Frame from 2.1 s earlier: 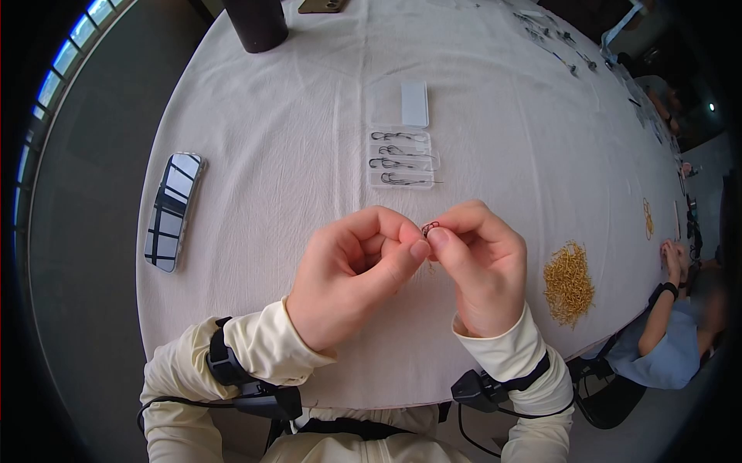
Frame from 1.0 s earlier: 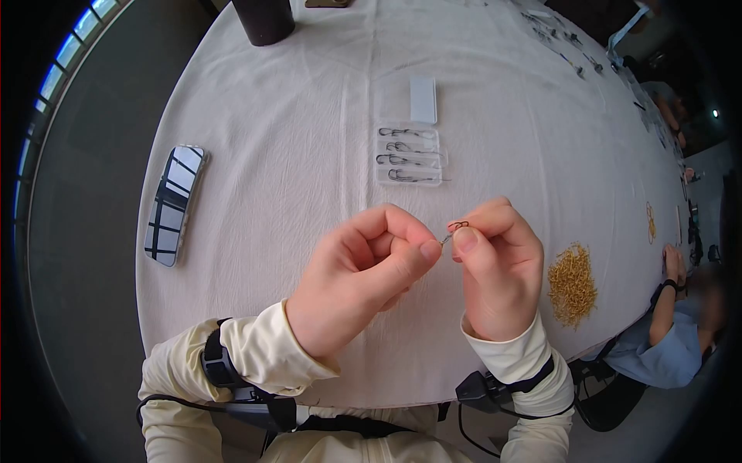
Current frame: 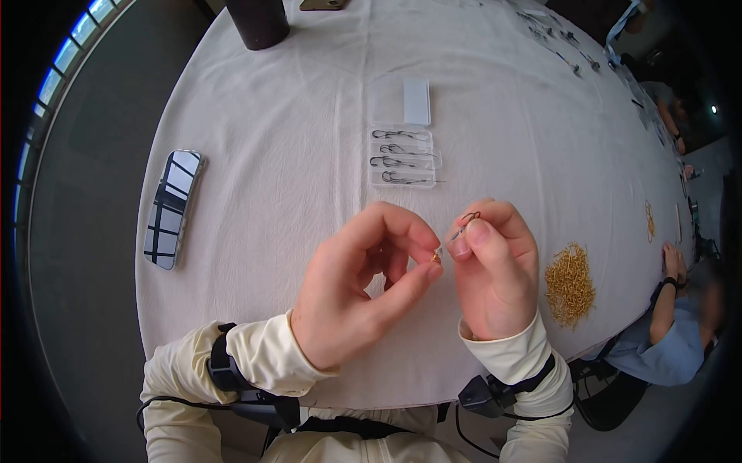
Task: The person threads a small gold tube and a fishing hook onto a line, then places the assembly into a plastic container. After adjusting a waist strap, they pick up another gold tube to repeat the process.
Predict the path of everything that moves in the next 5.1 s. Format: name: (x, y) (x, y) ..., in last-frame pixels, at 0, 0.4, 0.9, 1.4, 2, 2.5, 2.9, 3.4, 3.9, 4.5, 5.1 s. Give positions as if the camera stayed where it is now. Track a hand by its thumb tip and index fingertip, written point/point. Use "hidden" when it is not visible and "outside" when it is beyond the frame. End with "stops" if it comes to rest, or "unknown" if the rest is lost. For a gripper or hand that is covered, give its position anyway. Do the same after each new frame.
small gold pin: (436, 256) (433, 255) (432, 255) (405, 226) (414, 244) (419, 243) (421, 240) (412, 235) (421, 236) (400, 233) (384, 231)
black fishing hook with short line: (468, 219) (471, 219) (475, 217) (451, 224) (391, 240) (406, 248) (417, 254) (417, 254) (413, 258) (408, 268) (396, 263)
left hand: (429, 275)/(423, 247) (427, 275)/(420, 254) (424, 269)/(425, 254) (393, 239)/(399, 227) (392, 247)/(395, 215) (392, 243)/(390, 206) (393, 239)/(405, 232) (406, 229)/(409, 238) (399, 238)/(405, 231) (371, 252)/(380, 243) (364, 231)/(376, 226)
right hand: (473, 231)/(469, 217) (475, 229)/(470, 216) (479, 223)/(474, 221) (457, 231)/(457, 230) (430, 259)/(430, 244) (442, 260)/(450, 247) (429, 256)/(436, 248) (430, 255)/(438, 253) (422, 268)/(425, 267) (418, 267)/(425, 258) (457, 186)/(461, 178)

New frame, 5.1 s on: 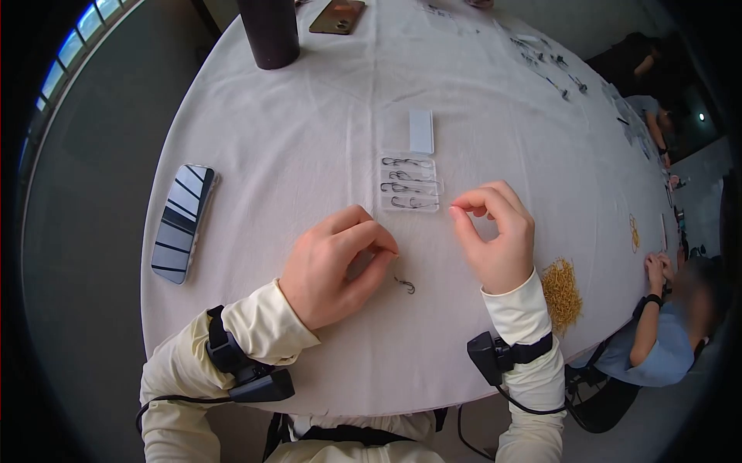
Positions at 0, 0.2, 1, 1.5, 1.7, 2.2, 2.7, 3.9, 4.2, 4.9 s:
small gold pin: (397, 256) (396, 253) (400, 258) (405, 257) (408, 256) (412, 260) (411, 259) (422, 269) (420, 266) (415, 258)
black fishing hook with short line: (410, 204) (464, 214) (479, 253) (436, 250) (430, 273) (426, 277) (425, 277) (423, 276) (420, 283) (418, 290)
left hand: (377, 256)/(388, 251) (376, 253)/(385, 249) (381, 262)/(389, 254) (385, 261)/(393, 255) (388, 264)/(393, 258) (394, 267)/(398, 261) (394, 267)/(400, 259) (411, 270)/(409, 269) (412, 271)/(410, 271) (402, 260)/(403, 258)
right hand: (459, 214)/(463, 207) (497, 221)/(502, 218) (482, 256)/(484, 243) (447, 255)/(453, 253) (435, 266)/(446, 265) (431, 272)/(442, 270) (430, 275)/(441, 272) (436, 272)/(441, 268) (444, 270)/(442, 260) (423, 293)/(431, 291)

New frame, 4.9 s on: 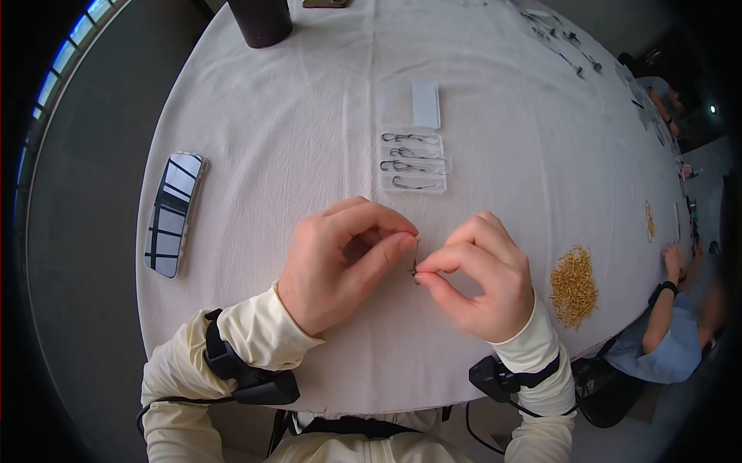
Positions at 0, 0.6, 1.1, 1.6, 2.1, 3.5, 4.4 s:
small gold pin: (416, 237) (415, 235) (417, 242) (419, 250) (412, 232) (421, 236) (432, 249)
black fishing hook with short line: (415, 273) (449, 233) (430, 251) (446, 265) (415, 238) (417, 243) hidden
black fishing hook with short line: (416, 273) (462, 232) (444, 245) (464, 245) (460, 224) (434, 247) (437, 248)
left hand: (401, 240)/(403, 237) (401, 236)/(404, 230) (381, 249)/(387, 240) (387, 245)/(394, 237) (387, 233)/(391, 226) (405, 230)/(399, 231) (412, 253)/(412, 244)
right hand: (425, 276)/(433, 274) (474, 237)/(480, 236) (463, 235)/(467, 234) (474, 232)/(481, 231) (467, 236)/(472, 235) (447, 256)/(456, 256) (442, 255)/(450, 250)

